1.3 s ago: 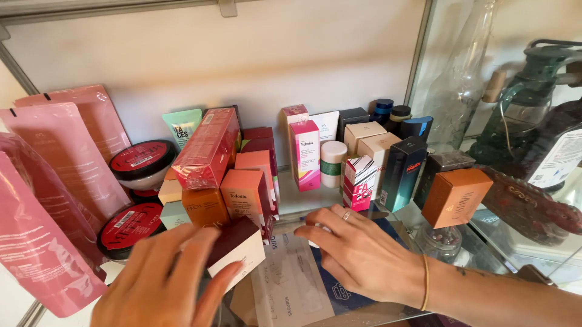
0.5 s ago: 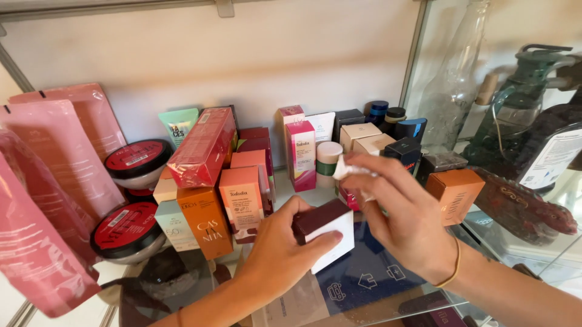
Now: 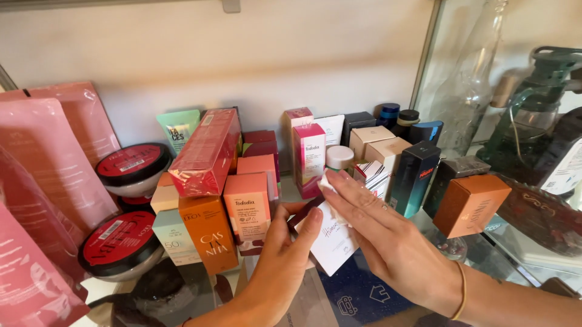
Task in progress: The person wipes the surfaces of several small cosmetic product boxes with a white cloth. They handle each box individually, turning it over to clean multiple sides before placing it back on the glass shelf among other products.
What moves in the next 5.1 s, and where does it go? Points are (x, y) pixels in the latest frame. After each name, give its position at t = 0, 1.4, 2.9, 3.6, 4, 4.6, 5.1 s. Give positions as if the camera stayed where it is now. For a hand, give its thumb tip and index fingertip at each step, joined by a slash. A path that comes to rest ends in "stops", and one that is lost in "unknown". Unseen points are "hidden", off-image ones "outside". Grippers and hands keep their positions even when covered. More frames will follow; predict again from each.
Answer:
maroon and white box: (326, 238) (317, 209) (318, 241) (309, 220) (327, 228) (318, 224) (318, 220)
white cloth: (331, 193) hidden (339, 182) (348, 194) (368, 219) (330, 186) (321, 216)
left hand: (318, 212)/(315, 211) (291, 205)/(299, 192) (329, 236)/(312, 180) (326, 227)/(284, 173) (308, 219)/(302, 186) (273, 198)/(340, 176) (283, 194)/(348, 186)
right hand: (350, 229)/(326, 190) (327, 291)/(301, 266) (375, 208)/(349, 185) (390, 209)/(356, 207) (370, 247)/(372, 205) (351, 226)/(330, 191) (358, 247)/(329, 242)

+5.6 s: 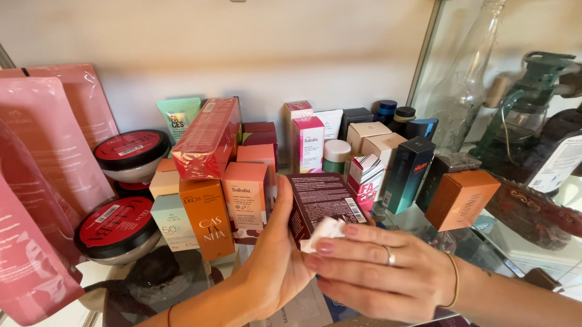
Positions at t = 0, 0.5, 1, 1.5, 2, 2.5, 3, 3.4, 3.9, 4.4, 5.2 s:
maroon and white box: (325, 207) (308, 196) (351, 213) (365, 260) (364, 251) (447, 234) (464, 220) (471, 219) (482, 211) stops
white cloth: (323, 233) (349, 217) (401, 206) hidden hidden hidden hidden hidden hidden hidden (373, 224)
peach and maroon Tododia box: (247, 201) (247, 201) (247, 201) (247, 201) (247, 201) (247, 201) (247, 201) (247, 201) (247, 201) (270, 203) (331, 221)
left hand: (285, 178)/(349, 185) (268, 167)/(339, 172) (375, 243)/(351, 175) (381, 308)/(366, 203) (378, 303)/(361, 208) (382, 299)/(370, 215) (380, 297)/(378, 229) (382, 304)/(386, 272) (392, 311)/(382, 305) (394, 324)/(381, 323) (364, 245)/(328, 169)
right hand: (348, 300)/(324, 290) (362, 269)/(348, 261) (418, 219)/(396, 173) (406, 290)/(379, 256) (405, 309)/(379, 234) (469, 232)/(436, 192) (486, 227)/(476, 189) (496, 223)/(482, 183) (275, 209)/(278, 162) (278, 207)/(280, 162) (340, 240)/(344, 212)

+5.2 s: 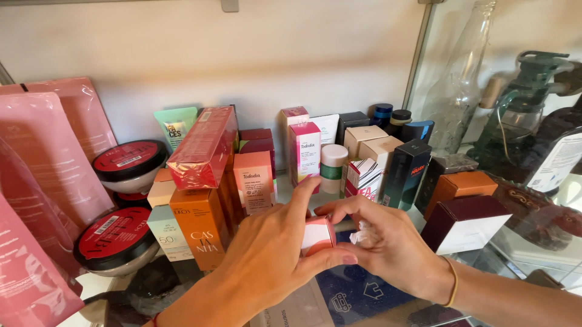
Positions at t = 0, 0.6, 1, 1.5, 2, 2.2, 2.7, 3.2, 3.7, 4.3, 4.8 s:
white cloth: (363, 235) (362, 245) (370, 237) hidden hidden hidden (368, 232) (403, 218) (384, 239) (380, 189) (323, 209)
peach and maroon Tododia box: (314, 236) (315, 236) (315, 222) (313, 217) (313, 221) (314, 222) (312, 220) (308, 233) (298, 252) stops
pink Tododia cream tube: hidden hidden hidden hidden hidden hidden (333, 204) (372, 192) (349, 220) (328, 216) (319, 195)
left hand: (353, 257)/(317, 178) (349, 274)/(326, 203) (345, 253)/(319, 203) (340, 242)/(317, 190) (338, 236)/(326, 202) (336, 238)/(328, 186) (334, 237)/(326, 186) (326, 252)/(318, 198) (355, 251)/(343, 191) (332, 215)/(327, 173) (311, 193)/(325, 171)
right hand: (329, 253)/(333, 224) (328, 254)/(329, 234) (327, 258)/(355, 241) (371, 224)/(350, 216) (342, 227)/(331, 212) (338, 231)/(328, 202) (355, 201)/(346, 194) (427, 161)/(399, 160) (391, 192)/(360, 184) (385, 198)/(383, 197) (340, 254)/(315, 244)

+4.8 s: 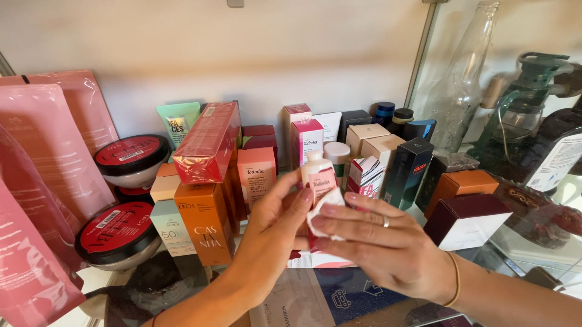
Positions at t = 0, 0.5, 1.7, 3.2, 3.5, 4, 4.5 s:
white cloth: (325, 209) (325, 226) (370, 198) (370, 201) (328, 207) (321, 226) (328, 219)
pink Tododia cream tube: (320, 195) (309, 190) (327, 203) (326, 225) (316, 202) (325, 201) (316, 208)
left hand: (312, 193)/(326, 171) (294, 178)/(313, 161) (314, 206)/(325, 166) (318, 196)/(339, 183) (303, 185)/(324, 172) (320, 198)/(330, 181) (308, 185)/(327, 173)
right hand: (342, 254)/(317, 244) (339, 266)/(328, 259) (396, 215)/(365, 208) (398, 211)/(366, 208) (348, 259)/(322, 247) (324, 262)/(309, 250) (347, 247)/(323, 239)

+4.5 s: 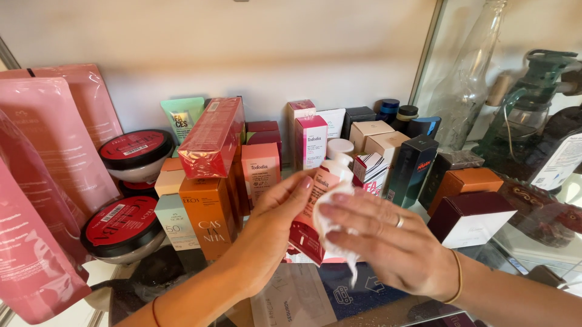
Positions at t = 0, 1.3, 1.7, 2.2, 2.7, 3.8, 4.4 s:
white cloth: (331, 218) (360, 219) (324, 218) (309, 250) (347, 193) (389, 226) (452, 232)
peach and maroon Tododia box: (298, 256) (298, 256) (298, 256) (298, 256) (298, 256) (298, 256) (324, 234)
pink Tododia cream tube: (318, 207) (313, 196) (313, 216) (314, 210) (322, 212) (333, 204) (384, 210)
left hand: (311, 184)/(330, 172) (294, 175)/(304, 153) (309, 180)/(342, 183) (314, 185)/(343, 190) (317, 184)/(334, 178) (349, 229)/(320, 149) (361, 254)/(317, 148)
right hand: (350, 246)/(326, 238) (367, 246)/(358, 233) (343, 260)/(320, 244) (336, 297)/(306, 288) (375, 219)/(343, 201) (368, 253)/(387, 179) (415, 237)/(418, 202)

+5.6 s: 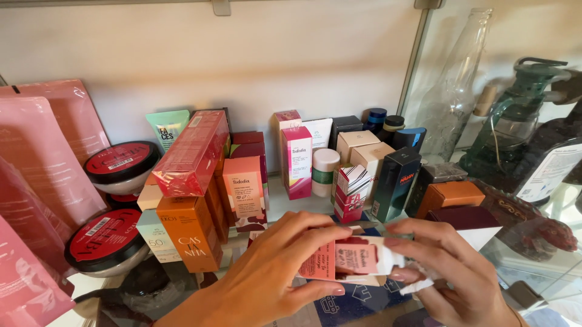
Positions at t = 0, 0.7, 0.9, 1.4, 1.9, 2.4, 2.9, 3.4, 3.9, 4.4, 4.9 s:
white cloth: (416, 282) (387, 300) (388, 288) (360, 225) (351, 236) (342, 233) (344, 204) (309, 178) (291, 205) (295, 204) (304, 197)
peach and maroon Tododia box: (314, 261) (312, 266) (317, 268) (298, 223) (301, 226) (294, 226) (299, 207) (293, 212) (293, 199) (289, 192) (297, 206)
pink Tododia cream tube: (357, 259) (337, 264) hidden hidden hidden hidden hidden hidden hidden hidden hidden
left hand: (342, 290)/(348, 230) (341, 286)/(347, 233) (336, 289)/(342, 254) (328, 241)/(309, 196) (332, 254)/(299, 184) (314, 231)/(288, 166) (299, 197)/(303, 201) (278, 178)/(301, 171) (275, 166)/(303, 163) (283, 167)/(306, 164) (282, 170)/(309, 176)
right hand: (415, 264)/(385, 248) (375, 291)/(352, 271) (362, 281)/(365, 255) (324, 242)/(312, 177) (338, 225)/(309, 211) (314, 250)/(295, 187) (310, 225)/(320, 153) (317, 220)/(293, 206) (302, 252)/(283, 240) (309, 253)/(289, 239) (310, 245)/(294, 236)

